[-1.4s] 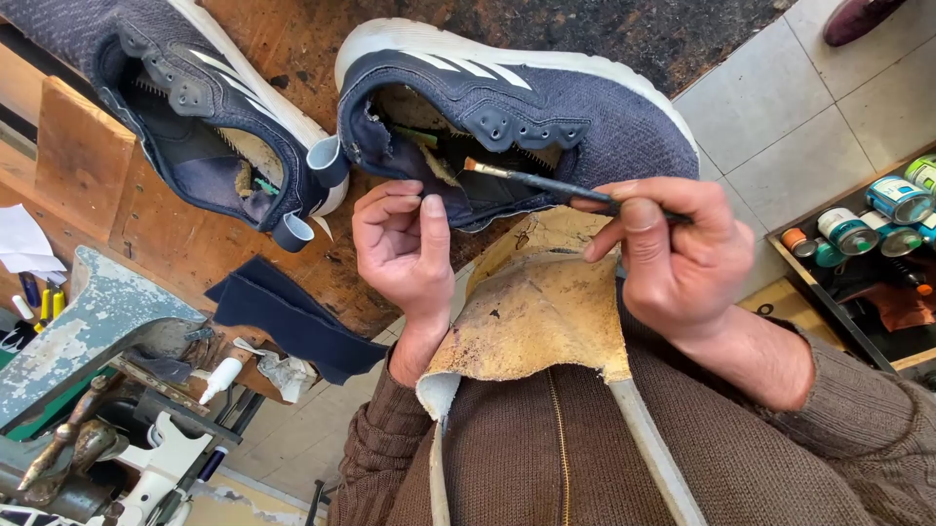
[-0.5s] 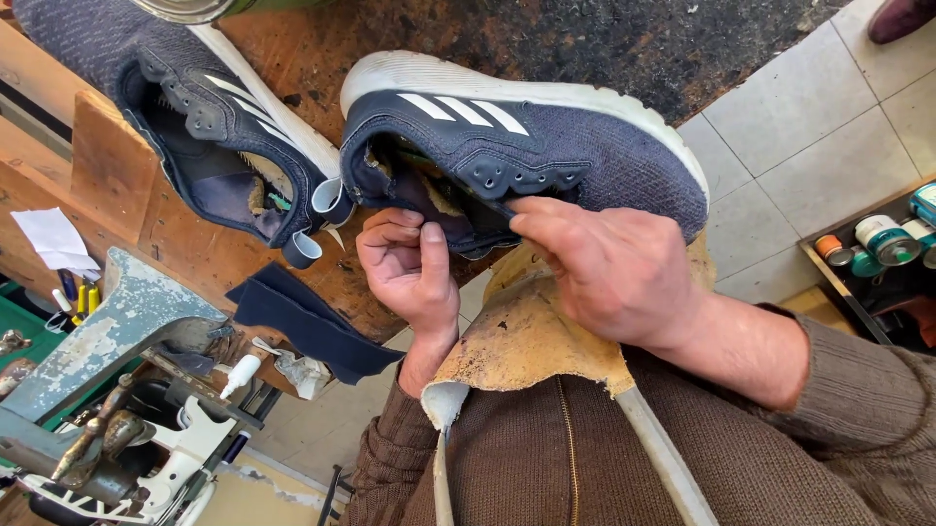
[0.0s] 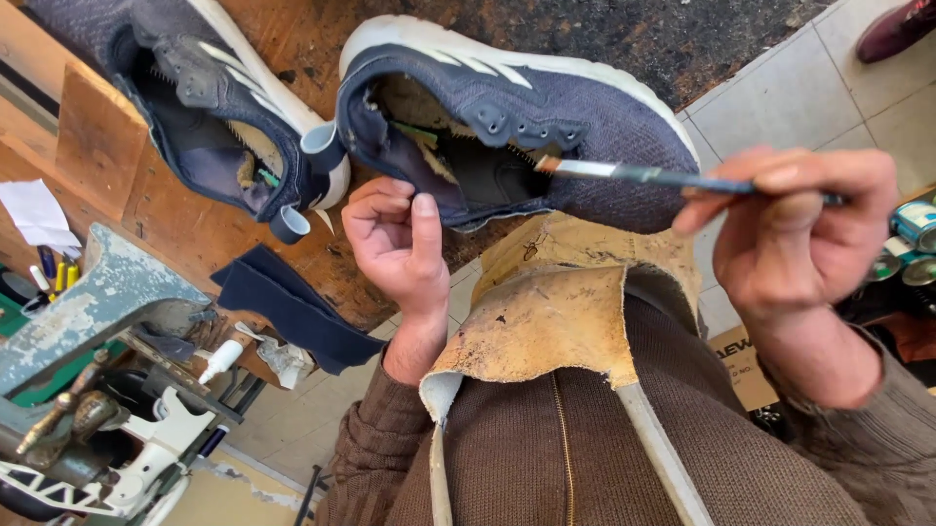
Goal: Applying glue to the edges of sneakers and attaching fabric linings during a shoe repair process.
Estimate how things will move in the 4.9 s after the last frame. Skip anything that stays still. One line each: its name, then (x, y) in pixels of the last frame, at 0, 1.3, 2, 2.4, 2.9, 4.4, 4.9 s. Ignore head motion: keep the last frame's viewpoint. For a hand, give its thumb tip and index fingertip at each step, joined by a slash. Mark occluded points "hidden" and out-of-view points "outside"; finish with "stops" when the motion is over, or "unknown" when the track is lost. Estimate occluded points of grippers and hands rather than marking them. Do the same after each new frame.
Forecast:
navy sneaker with white stripes: (512, 129) (512, 130) (512, 130) (512, 130) (512, 130) (502, 132) (484, 108)
navy sneaker with white stripes: (197, 102) (197, 102) (197, 102) (197, 102) (245, 114) (202, 169) (202, 169)
thin glue brush: (687, 181) hidden hidden hidden hidden outside outside
left hand: (421, 197)/(399, 209) (498, 276)/(484, 251) (542, 288)/(523, 267) (198, 174)/(180, 185) (243, 175)/(233, 165) (314, 147)/(282, 118) (144, 253)/(158, 241)
right hand: (803, 199)/(781, 185) outside unknown

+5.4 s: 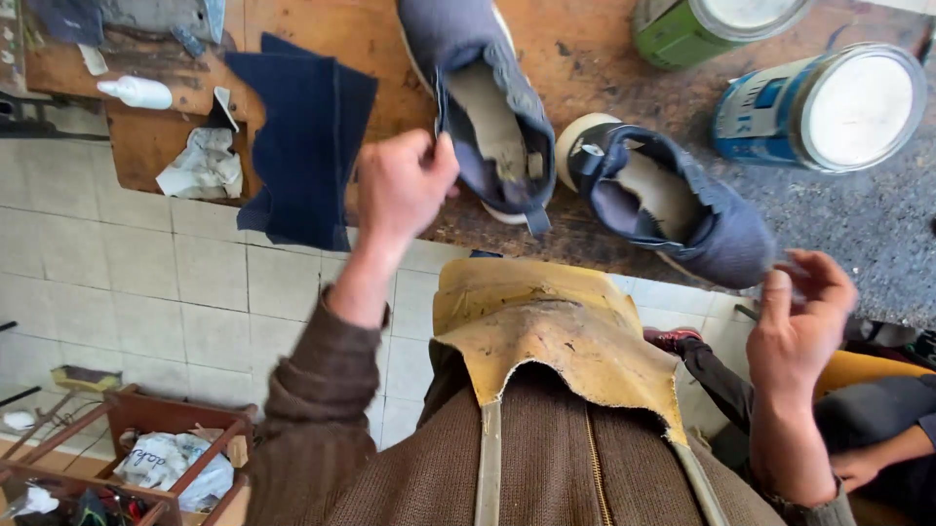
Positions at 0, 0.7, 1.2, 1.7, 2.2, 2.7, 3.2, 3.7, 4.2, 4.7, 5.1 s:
navy sneaker with white stripes: (480, 105) (442, 148) (449, 135) (452, 134) (446, 135) (453, 135) (449, 138) (458, 137) (461, 142) (453, 140) (445, 133)
left hand: (446, 137)/(427, 178) (449, 238)/(460, 240) (481, 226)/(491, 225) (492, 222)/(496, 226) (481, 215)/(499, 212) (493, 214)/(490, 225) (461, 238)/(479, 196) (468, 232)/(490, 200) (465, 214)/(471, 204) (467, 245)/(487, 209) (511, 235)/(501, 230)
right hand: (782, 271)/(809, 258) (507, 293)/(500, 275) (517, 240)/(517, 234) (520, 240)/(525, 236) (512, 255)/(515, 219) (510, 248)/(517, 241) (503, 266)/(510, 215) (505, 251)/(512, 201) (491, 245)/(496, 214) (556, 283)/(554, 267) (527, 241)/(539, 213)

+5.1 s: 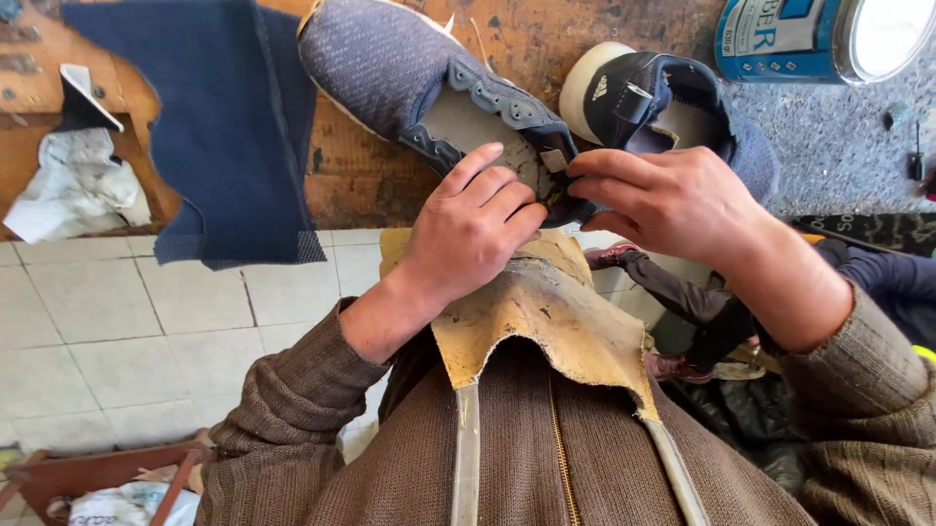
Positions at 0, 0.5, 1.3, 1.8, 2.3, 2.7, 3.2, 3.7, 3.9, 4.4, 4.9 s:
navy sneaker with white stripes: (436, 99) (428, 107) (475, 121) (498, 132) (517, 140) (527, 140) (521, 141) (515, 134) (516, 133) (545, 136) (520, 112)
left hand: (553, 218)/(532, 213) (528, 206)/(538, 202) (547, 252)/(529, 228) (535, 255)/(519, 241) (528, 252)/(514, 242) (508, 218)/(497, 223) (499, 206)/(488, 213) (485, 192)/(480, 194) (485, 192)/(479, 190) (447, 213)/(498, 192) (497, 195)/(500, 189)
right hand: (576, 223)/(582, 187) (584, 225)/(573, 185) (549, 240)/(544, 228) (543, 251)/(536, 249) (533, 255)/(526, 248) (548, 253)/(543, 241) (566, 216)/(549, 208) (551, 213)/(547, 207) (550, 214)/(540, 204) (605, 282)/(581, 252) (557, 233)/(542, 218)

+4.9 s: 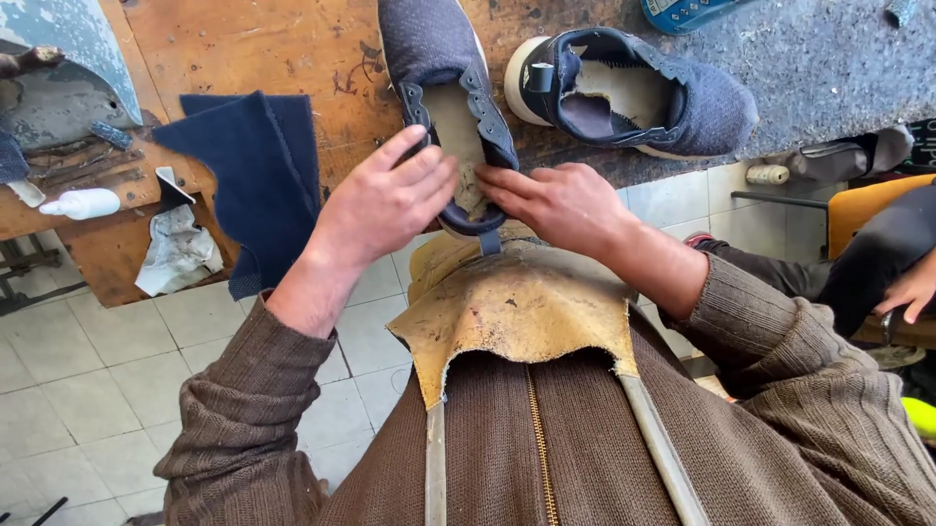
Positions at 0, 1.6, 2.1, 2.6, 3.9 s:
navy sneaker with white stripes: (632, 94) (632, 94) (632, 94) (632, 94) outside
navy sneaker with white stripes: (446, 110) (446, 104) (394, 51) stops
blue glue can: (690, 13) (690, 13) (690, 13) (690, 13) outside
left hand: (443, 180)/(450, 177) (451, 202)/(457, 202) (441, 186)/(429, 130) (646, 71)/(664, 0) outside
right hand: (507, 201)/(492, 192) (488, 216)/(483, 201) outside/(847, 23) outside outside

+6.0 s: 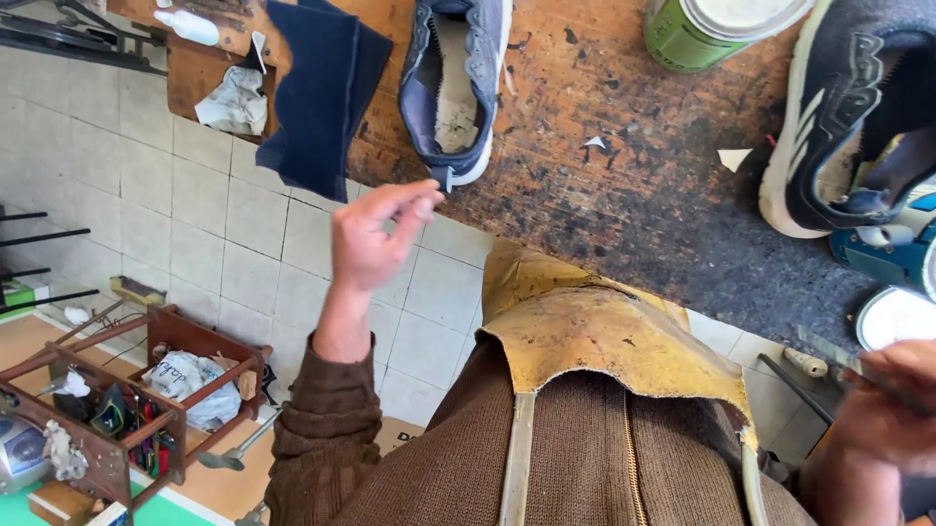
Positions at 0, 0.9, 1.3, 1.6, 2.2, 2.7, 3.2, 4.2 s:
navy sneaker with white stripes: (456, 80) (454, 93) (453, 221) (468, 237) (537, 237) (570, 241) (575, 209) (637, 229)
thin glue brush: (848, 365) (492, 164) (543, 276) (569, 294) (665, 299) (685, 303) (697, 318) (852, 355)
left hand: (426, 203)/(434, 185) (418, 105)/(419, 77) (445, 217)/(464, 180) (453, 243)/(492, 204) (557, 253)/(577, 226) (621, 301)/(639, 237) (613, 294)/(606, 238) (673, 273)/(687, 227)
right hand: (922, 414)/(865, 356) (440, 194)/(459, 170) (506, 293)/(518, 266) (529, 310)/(540, 286) (608, 324)/(622, 286) (637, 305)/(647, 300) (642, 332)/(653, 310) (820, 339)/(798, 302)

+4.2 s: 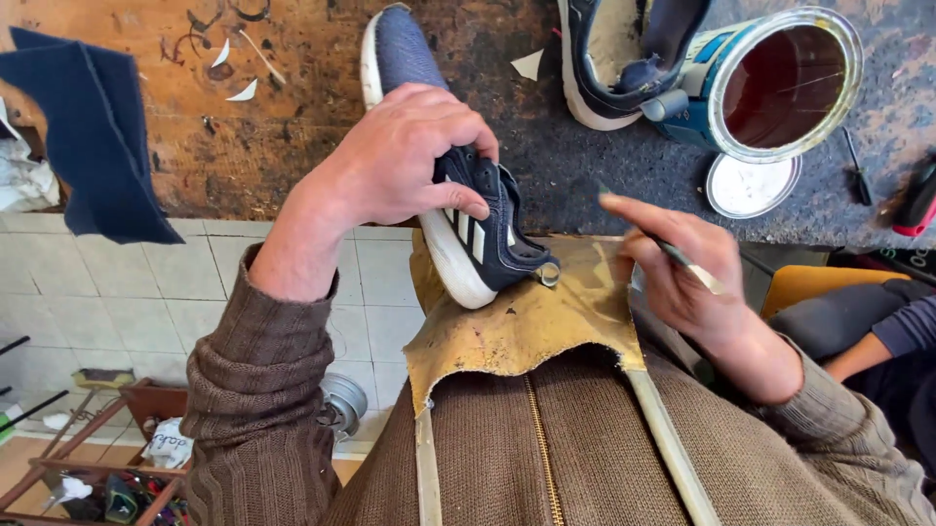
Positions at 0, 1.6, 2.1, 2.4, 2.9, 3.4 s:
navy sneaker with white stripes: (456, 175) (448, 165) (449, 165) (448, 164) stops
thin glue brush: (665, 245) hidden hidden hidden outside outside
left hand: (491, 214)/(491, 159) (467, 200)/(473, 157) stops
right hand: (632, 239)/(608, 205) outside unknown

